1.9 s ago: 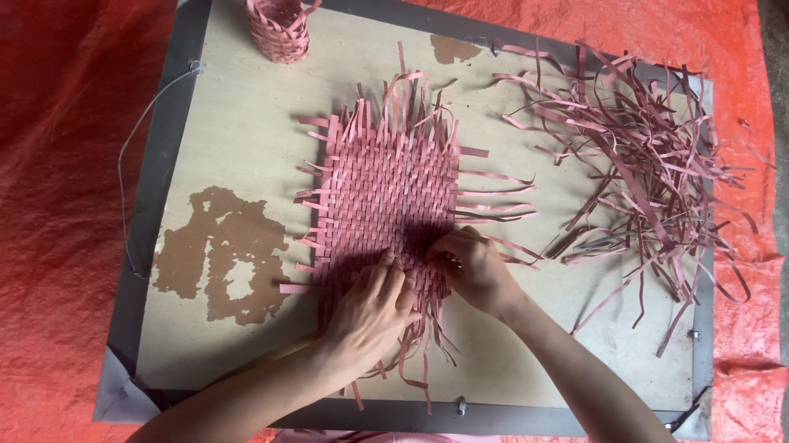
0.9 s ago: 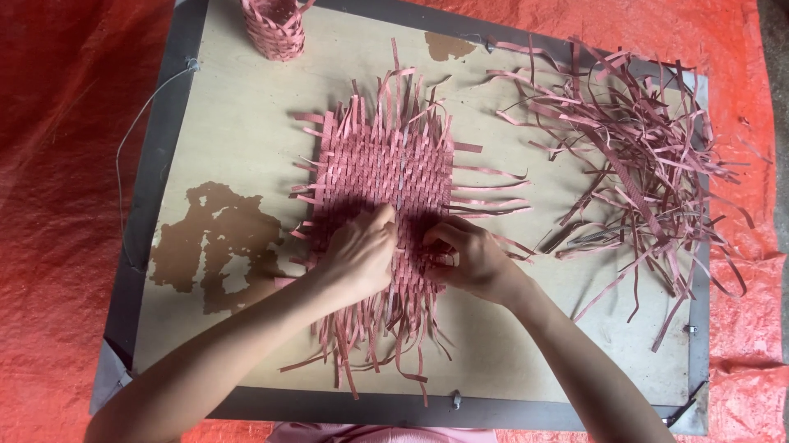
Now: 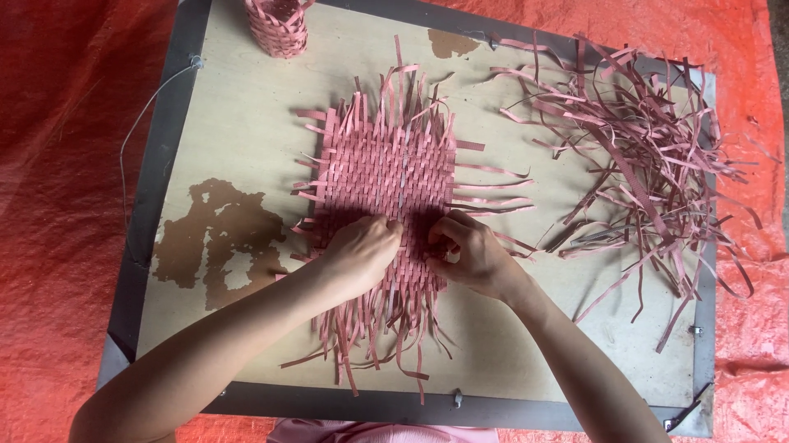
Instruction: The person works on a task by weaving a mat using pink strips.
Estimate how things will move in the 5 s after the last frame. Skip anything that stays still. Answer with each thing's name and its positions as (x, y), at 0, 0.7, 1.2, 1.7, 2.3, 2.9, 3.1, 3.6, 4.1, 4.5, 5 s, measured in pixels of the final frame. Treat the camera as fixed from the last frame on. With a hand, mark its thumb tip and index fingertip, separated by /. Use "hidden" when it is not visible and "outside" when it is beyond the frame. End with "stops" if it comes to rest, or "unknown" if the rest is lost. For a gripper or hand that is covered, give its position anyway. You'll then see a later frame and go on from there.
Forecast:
pink weaving strip: (404, 250) (403, 252) (400, 248) (392, 241) (395, 233) (379, 229) (389, 233) (393, 246) (384, 251) (386, 248) (391, 239)
left hand: (372, 250)/(385, 238) (377, 255)/(377, 245) (379, 252)/(375, 250) (374, 240)/(369, 255) (387, 227)/(385, 241) (397, 253)/(400, 224) (399, 244)/(388, 245) (398, 241)/(391, 246) (393, 247)/(388, 250) (395, 242)/(389, 248) (407, 250)/(397, 253)
right hand: (431, 262)/(431, 239) (431, 252)/(427, 239) (431, 256)/(426, 240) (426, 243)/(420, 239) (435, 218)/(431, 222) (430, 246)/(439, 246) (439, 252)/(438, 250) (433, 255)/(437, 253) (458, 264)/(450, 264) (447, 259)/(440, 258) (429, 255)/(431, 253)

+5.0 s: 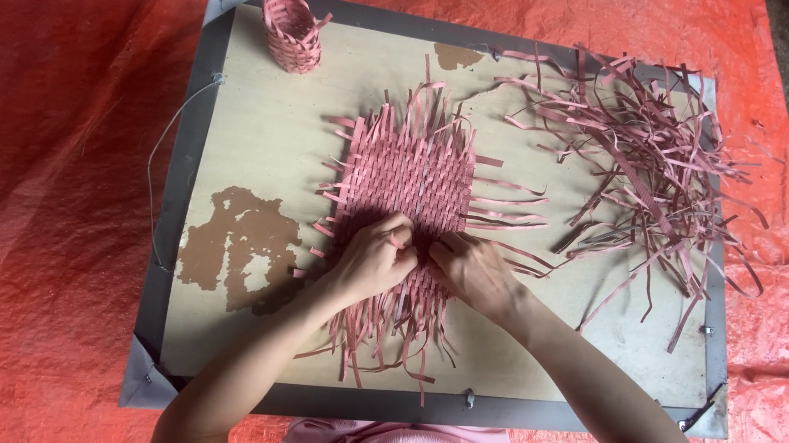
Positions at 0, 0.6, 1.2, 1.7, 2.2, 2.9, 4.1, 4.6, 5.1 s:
pink woven mat: (399, 219) (400, 220) (407, 214) (407, 217) (411, 219) (418, 219) stops
pink weaving strip: (397, 244) (403, 251) (412, 256) (418, 255) (424, 262) hidden hidden hidden hidden
left hand: (413, 254)/(402, 257) (395, 283)/(401, 272) (396, 296)/(409, 263) (391, 304)/(415, 263) (405, 295)/(417, 263) (410, 295)/(419, 267) (415, 289)/(421, 259) (417, 288)/(416, 267) (416, 286)/(414, 270)
right hand: (434, 259)/(435, 257) (411, 255)/(399, 260) (434, 249)/(435, 261) (438, 256)/(436, 257) (436, 262)/(445, 274) (440, 260)/(445, 270) (438, 261)/(446, 269) (437, 254)/(438, 253) (440, 247)/(437, 252)

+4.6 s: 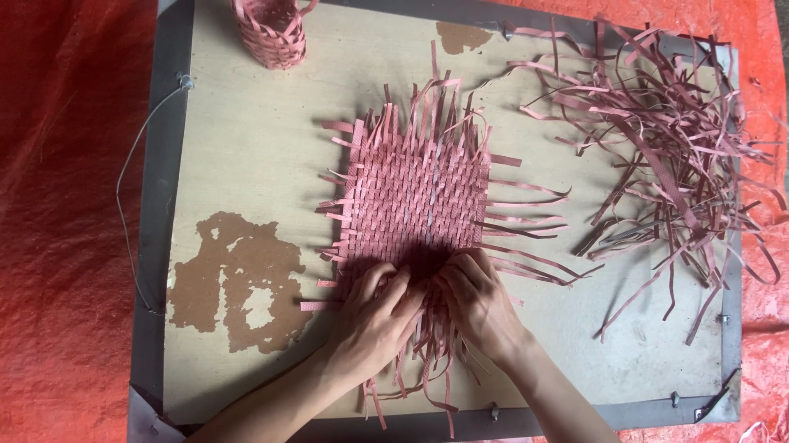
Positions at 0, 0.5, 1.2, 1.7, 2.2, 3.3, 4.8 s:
pink weaving strip: hidden hidden (432, 274) (426, 265) hidden hidden (398, 258)
left hand: (418, 311)/(416, 289) (416, 309)/(414, 292) (416, 307)/(416, 279) (399, 268)/(401, 262) (391, 265)/(388, 262) (389, 273)/(382, 260) (386, 260)/(382, 275)
right hand: (439, 277)/(440, 275) (442, 265)/(439, 271) (432, 277)/(437, 269) (438, 271)/(432, 262) (428, 275)/(424, 262) (431, 277)/(429, 269) (417, 252)/(421, 254)

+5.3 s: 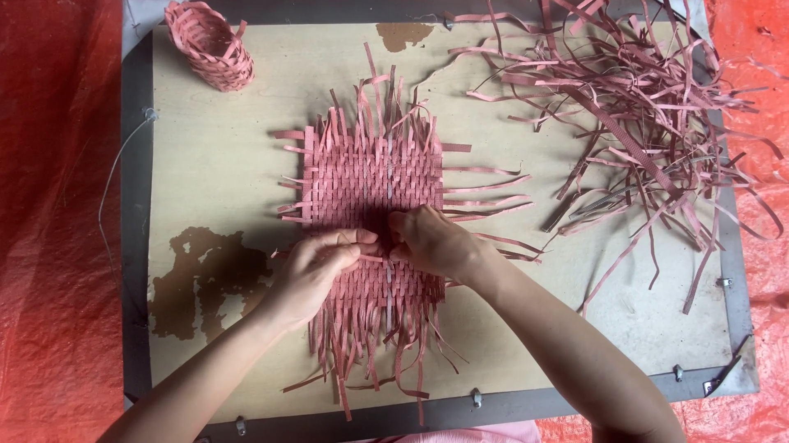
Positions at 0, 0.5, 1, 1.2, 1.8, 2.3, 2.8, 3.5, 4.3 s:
pink weaving strip: (371, 258) (359, 246) (376, 256) (379, 257) (375, 276) (391, 268) hidden hidden hidden
left hand: (357, 252)/(365, 262) (374, 256)/(363, 250) (367, 247)/(381, 235) (375, 257)/(372, 223) (381, 313)/(378, 281) (387, 324)/(386, 285) (390, 322)/(385, 287) (390, 324)/(387, 299) (379, 300)/(379, 270)
right hand: (392, 257)/(400, 246) (388, 262)/(395, 241) (396, 258)/(392, 248) (373, 262)/(369, 263) (389, 273)/(391, 281) (405, 265)/(407, 278) (406, 275)/(409, 274) (399, 271)/(397, 268) (411, 277)/(384, 260)

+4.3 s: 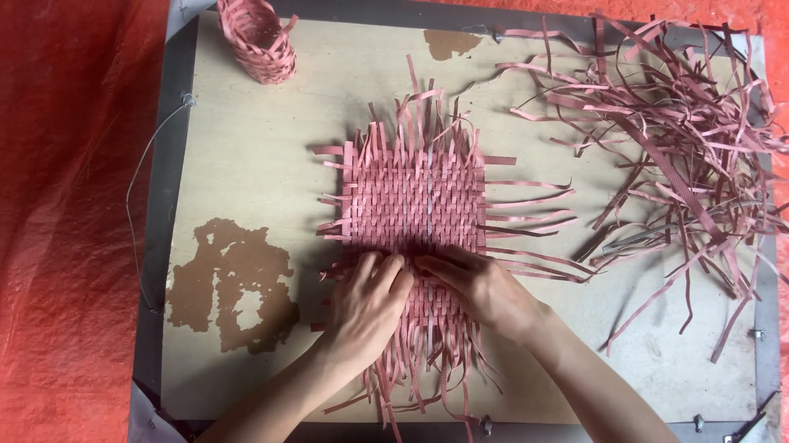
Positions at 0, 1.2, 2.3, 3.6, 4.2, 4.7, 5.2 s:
left hand: (399, 302)/(404, 272) (394, 289)/(382, 280) (382, 278)/(365, 277) (400, 305)/(399, 277) (408, 320)/(397, 269) (397, 314)/(399, 272) (405, 319)/(382, 297)
right hand: (439, 284)/(415, 264) (415, 282)/(410, 273) (402, 265)/(408, 263) (410, 275)/(397, 275) (415, 282)/(422, 283) (414, 281)/(417, 281) (403, 282)/(405, 287)

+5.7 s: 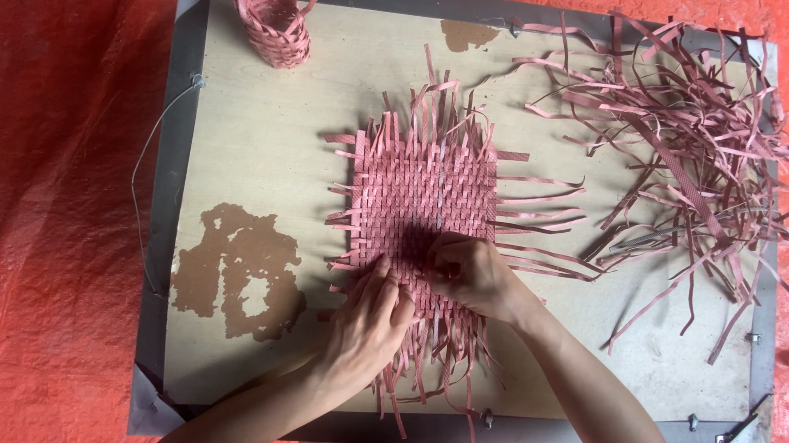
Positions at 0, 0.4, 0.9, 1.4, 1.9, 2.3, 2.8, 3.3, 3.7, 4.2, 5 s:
left hand: (403, 303)/(401, 291) (404, 307)/(401, 292) (403, 309)/(403, 286) (394, 306)/(399, 299) (397, 310)/(400, 298) (415, 317)/(405, 295) (388, 291)/(399, 265) (380, 297)/(401, 261) (403, 294)/(397, 268) stops
right hand: (435, 275)/(441, 285) (435, 274)/(434, 284) (419, 270)/(425, 270) (421, 277)/(422, 278) (424, 276)/(423, 269) (425, 273)/(422, 268) (423, 270)/(425, 269) (421, 264)/(425, 269) (418, 264)/(425, 263) (417, 262)/(425, 263) (422, 270)/(426, 266)

